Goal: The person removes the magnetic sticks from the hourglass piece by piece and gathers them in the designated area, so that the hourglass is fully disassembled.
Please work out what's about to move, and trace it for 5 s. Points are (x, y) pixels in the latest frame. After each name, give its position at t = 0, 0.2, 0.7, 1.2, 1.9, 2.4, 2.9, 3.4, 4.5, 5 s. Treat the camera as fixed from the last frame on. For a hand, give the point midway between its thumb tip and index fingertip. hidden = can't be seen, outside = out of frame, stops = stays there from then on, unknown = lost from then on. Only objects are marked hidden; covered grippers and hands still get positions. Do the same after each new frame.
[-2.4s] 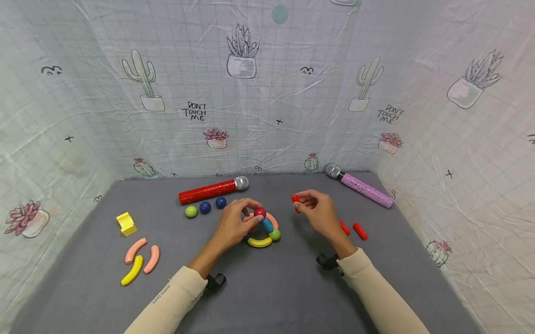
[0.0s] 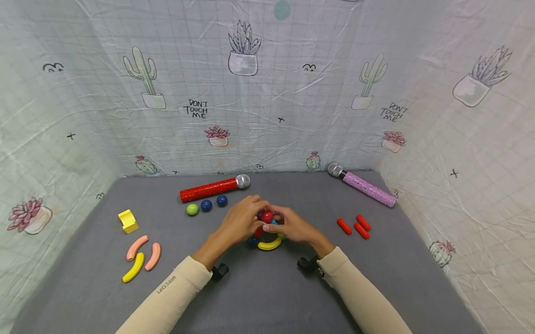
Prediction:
red magnetic ball: (267, 216) (266, 216) (267, 217) (260, 213) (199, 202) (179, 208) (180, 211) hidden (180, 208) (180, 208)
left hand: (266, 217) (266, 217) (266, 217) (261, 215) (201, 205) (179, 210) (179, 210) (211, 214) (255, 238) (254, 238)
right hand: (259, 219) (259, 220) (261, 222) (261, 222) (261, 221) (261, 222) (260, 221) (260, 221) (271, 227) (278, 221)

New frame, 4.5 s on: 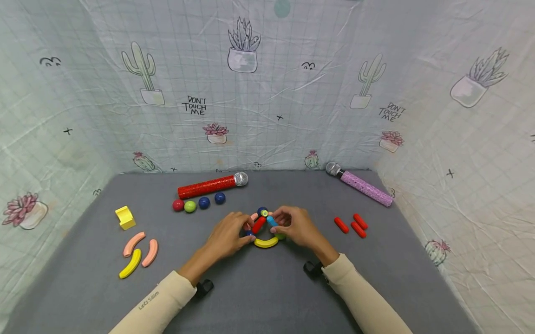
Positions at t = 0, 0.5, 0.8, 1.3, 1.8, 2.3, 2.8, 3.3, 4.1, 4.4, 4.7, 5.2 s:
short light blue magnetic stick: (272, 222) (276, 215) (299, 212) (328, 218) (332, 218) stops
short red magnetic stick: (258, 225) (258, 225) (258, 225) (258, 225) (258, 225) (258, 226) (257, 226) (256, 228) (308, 211) (325, 217) (330, 217) (335, 221)
right hand: (268, 225) (276, 219) (298, 216) (329, 220) (314, 215) (262, 227) (257, 227) (257, 227) (305, 215) (322, 220) (326, 219) (282, 214)

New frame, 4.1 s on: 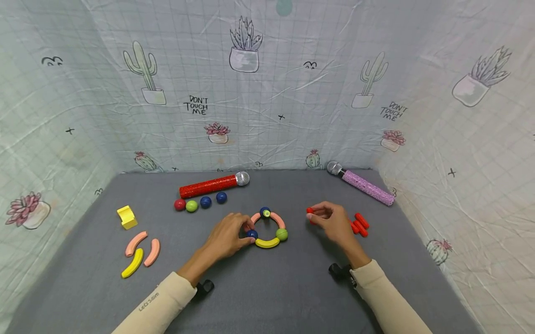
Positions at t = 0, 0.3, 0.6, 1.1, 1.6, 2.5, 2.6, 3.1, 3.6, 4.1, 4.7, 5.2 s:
short red magnetic stick: (310, 211) (327, 217) (332, 216) (337, 221) stops
short lime green magnetic stick: (267, 213) (267, 213) (267, 213) (267, 213) (267, 211) (322, 217) (325, 217) stops
yellow curved magnetic stick: (267, 244) (267, 244) (267, 244) (267, 244) (267, 244) (267, 244) (267, 244) (267, 244) (263, 236) (261, 234) (266, 236) (267, 237)
dark blue magnetic ball: (265, 211) (265, 211) (265, 211) (265, 211) (265, 211) (265, 211) (265, 211) (265, 211) (270, 207) (272, 205) (275, 204) (277, 206)
pink curved magnetic stick: (255, 217) (255, 217) (255, 217) (255, 217) (255, 217) (255, 217) (255, 217) (255, 217) (259, 211) (260, 208) (262, 204) (263, 202)
dark blue magnetic ball: (252, 235) (252, 235) (252, 234) (252, 235) (252, 235) (252, 234) (252, 234) (253, 233) (253, 225) (254, 222) (251, 215) (251, 211)
left hand: (253, 237) (252, 237) (252, 237) (253, 237) (253, 236) (253, 236) (253, 237) (253, 236) (254, 227) (253, 222) (253, 215) (262, 220)
right hand: (307, 214) (323, 219) (328, 218) (283, 214) (263, 214) (317, 210) (320, 211) (314, 207) (265, 231) (259, 237) (274, 233) (279, 232)

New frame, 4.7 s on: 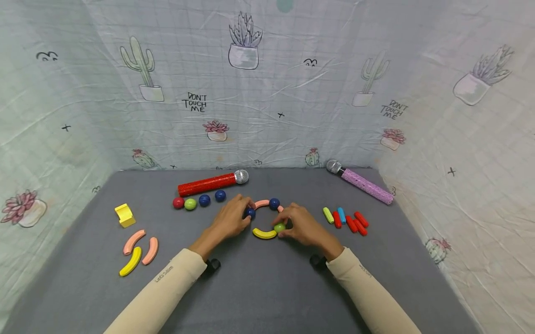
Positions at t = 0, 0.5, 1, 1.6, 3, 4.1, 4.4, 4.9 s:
yellow curved magnetic stick: (265, 235) (266, 236) (267, 239) (225, 240) (161, 248) stops
green magnetic ball: (279, 227) (280, 230) (279, 231) (276, 232) (254, 238) (220, 210) (218, 208) (215, 205)
pink curved magnetic stick: (281, 209) (283, 211) (283, 213) (285, 221) (270, 243) (264, 248) (259, 248) (258, 247)
dark blue magnetic ball: (274, 203) (276, 205) (277, 206) (280, 207) (283, 230) (280, 241) (277, 243) (276, 243)
pink curved magnetic stick: (261, 203) (263, 201) (262, 201) (267, 200) (282, 212) (285, 221) (284, 227) (284, 237)
dark blue magnetic ball: (250, 213) (250, 210) (249, 207) (253, 203) (275, 207) (280, 214) stops
left hand: (252, 214) (261, 219) (268, 240) (229, 239) (249, 241) (223, 214) (220, 210) (244, 223)
right hand: (273, 232) (278, 231) (280, 231) (281, 220) (278, 236) (278, 244) stops

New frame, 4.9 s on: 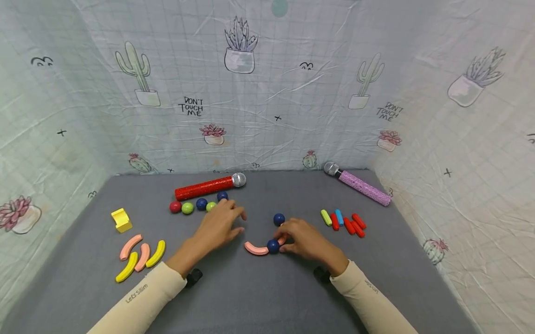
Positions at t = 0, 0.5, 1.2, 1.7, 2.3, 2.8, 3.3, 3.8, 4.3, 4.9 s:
pink curved magnetic stick: (256, 250) (259, 252) (232, 245) (186, 244) (175, 246) (165, 248) stops
dark blue magnetic ball: (273, 246) (269, 247) (267, 248) (266, 248) (259, 251) (250, 252) (248, 248) (233, 211) (232, 205) (228, 206)
pink curved magnetic stick: (282, 240) (279, 242) (281, 240) (281, 242) (276, 249) (267, 257) (265, 255) (261, 251) stops
dark blue magnetic ball: (279, 219) (280, 221) (280, 222) (283, 225) (285, 234) (281, 243) (280, 244) (279, 248) (277, 250) (270, 249)
left hand: (242, 226) (259, 253) (237, 246) (192, 244) (189, 243) (251, 256) (254, 252) (237, 215) (232, 207) (260, 254)

